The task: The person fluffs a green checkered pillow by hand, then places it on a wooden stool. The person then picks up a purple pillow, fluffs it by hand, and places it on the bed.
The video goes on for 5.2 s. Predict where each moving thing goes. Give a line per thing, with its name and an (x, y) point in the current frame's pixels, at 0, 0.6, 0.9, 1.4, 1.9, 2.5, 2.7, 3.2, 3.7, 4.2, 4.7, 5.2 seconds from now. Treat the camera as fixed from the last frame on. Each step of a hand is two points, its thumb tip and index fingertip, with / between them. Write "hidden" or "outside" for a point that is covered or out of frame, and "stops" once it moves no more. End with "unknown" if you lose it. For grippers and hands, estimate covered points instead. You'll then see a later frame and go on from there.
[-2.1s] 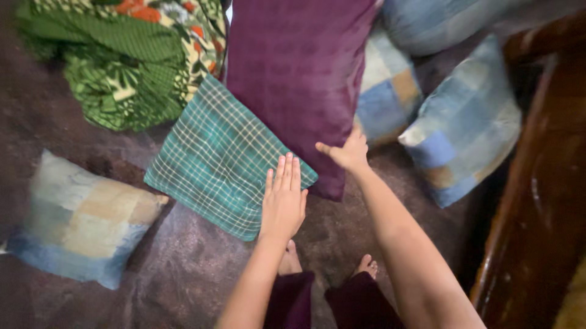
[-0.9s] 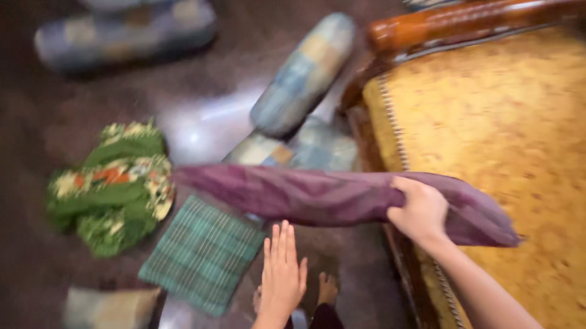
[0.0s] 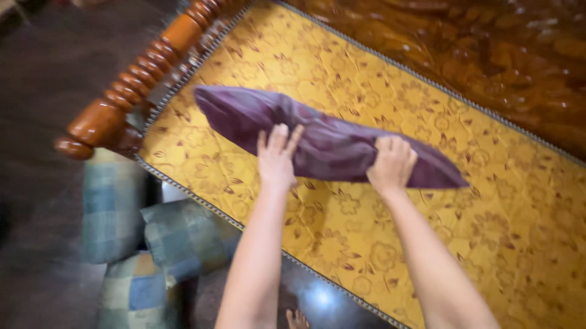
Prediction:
purple pillow: (325, 146) (324, 137) (325, 153) (190, 246) outside hidden hidden hidden hidden hidden hidden outside
left hand: (294, 183)/(298, 124) (280, 140)/(293, 116) (283, 167)/(289, 148) (91, 281)/(3, 296) outside unknown
right hand: (379, 159)/(379, 145) (355, 174)/(356, 124) (352, 180)/(355, 147) (253, 255)/(249, 229) outside unknown

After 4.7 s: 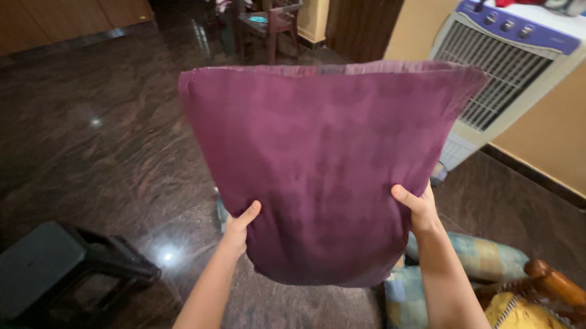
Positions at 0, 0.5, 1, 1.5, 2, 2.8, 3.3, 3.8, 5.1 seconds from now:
purple pillow: (325, 174) (444, 227) outside outside outside outside outside outside outside
left hand: (255, 204)/(248, 187) (349, 236)/(346, 222) outside/(467, 321) outside outside outside outside outside outside/(552, 315)
right hand: (397, 188)/(401, 159) (506, 265)/(568, 243) outside outside outside outside outside outside outside

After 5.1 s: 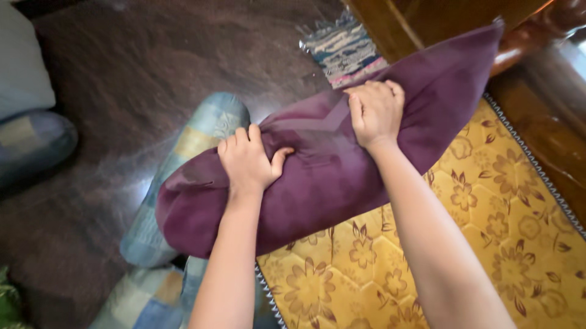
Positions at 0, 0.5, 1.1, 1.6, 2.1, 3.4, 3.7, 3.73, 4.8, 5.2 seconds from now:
purple pillow: (320, 164) (322, 160) (322, 150) (323, 145) (329, 170) (329, 155) (309, 155) (310, 156) (321, 156) (313, 157)
left hand: (292, 148)/(256, 132) (293, 137)/(259, 127) (298, 130)/(259, 115) (345, 140)/(316, 102) (327, 164)/(313, 148) (302, 139)/(305, 152) (311, 149)/(312, 162) (316, 155)/(316, 168) (229, 145)/(228, 153) (233, 145)/(236, 159)
right hand: (352, 97)/(348, 93) (356, 90)/(353, 92) (361, 82)/(357, 81) (364, 100)/(363, 88) (394, 121)/(403, 140) (366, 129)/(377, 149) (322, 128)/(327, 138) (322, 127)/(327, 138) (332, 130)/(340, 149) (294, 148)/(301, 157)

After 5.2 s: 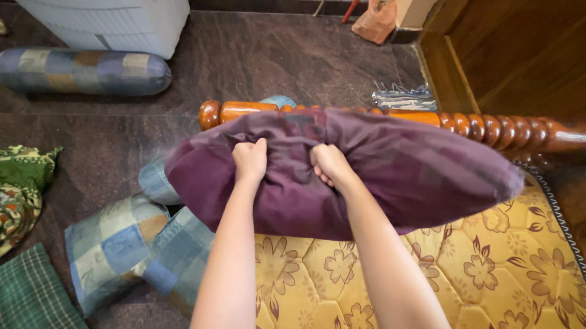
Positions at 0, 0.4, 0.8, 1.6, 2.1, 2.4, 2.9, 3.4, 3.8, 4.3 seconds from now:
purple pillow: (330, 174) (330, 166) (328, 167) (319, 169) (322, 167) (324, 167) (317, 167) (327, 167) (331, 173) (320, 175)
left hand: (262, 139)/(260, 153) (335, 179)/(327, 193) (306, 145)/(304, 155) (385, 148)/(376, 164) (361, 149)/(357, 161) (356, 151)/(353, 162) (336, 182)/(327, 201) (282, 142)/(282, 156) (275, 143)/(272, 160) (286, 166)/(285, 179)
right hand: (314, 157)/(317, 168) (317, 149)/(316, 162) (360, 152)/(357, 168) (411, 128)/(416, 142) (406, 133)/(406, 152) (391, 133)/(394, 150) (380, 131)/(379, 148) (380, 133)/(381, 148) (344, 161)/(353, 178) (321, 148)/(325, 163)

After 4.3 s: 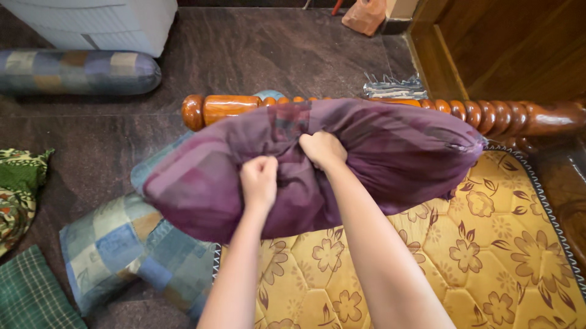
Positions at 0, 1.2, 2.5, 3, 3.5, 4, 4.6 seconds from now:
purple pillow: (307, 166) (306, 169) (288, 238) (384, 131) (374, 195) (347, 183) (350, 185)
left hand: (272, 158)/(272, 171) (239, 148)/(234, 157) (244, 264)/(228, 244) (251, 231)/(238, 199) (332, 138)/(315, 131) (319, 136)/(307, 140) (334, 152)/(330, 169)
right hand: (307, 140)/(312, 155) (305, 142)/(311, 162) (365, 185)/(366, 186) (410, 179)/(420, 181) (435, 182)/(431, 191) (371, 135)/(374, 147) (363, 138)/(366, 154)

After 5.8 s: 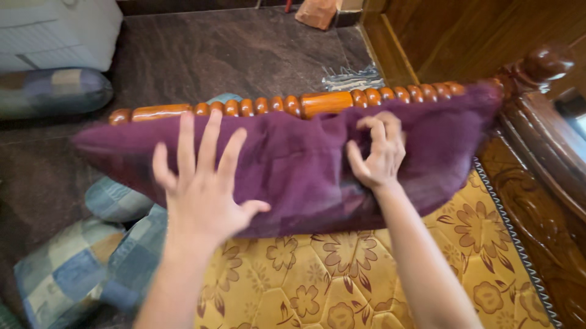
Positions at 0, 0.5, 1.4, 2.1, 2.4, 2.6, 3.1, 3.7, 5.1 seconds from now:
purple pillow: (302, 169) (277, 172) (284, 181) (282, 169) (277, 175) (277, 178) (285, 183) (272, 193) (280, 185)
left hand: (263, 185)/(238, 141) (192, 159)/(159, 117) (262, 164)/(259, 177) (305, 174)/(302, 190) (300, 177)/(298, 190) (292, 200)/(291, 215) (237, 186)/(237, 202) (234, 235)/(231, 253) (224, 186)/(202, 153)
right hand: (352, 140)/(361, 125) (351, 103)/(362, 95) (347, 173)/(355, 202) (340, 154)/(344, 169) (310, 214)/(315, 221) (305, 209)/(312, 215) (271, 189)/(283, 217) (368, 164)/(351, 172) (226, 168)/(234, 130)

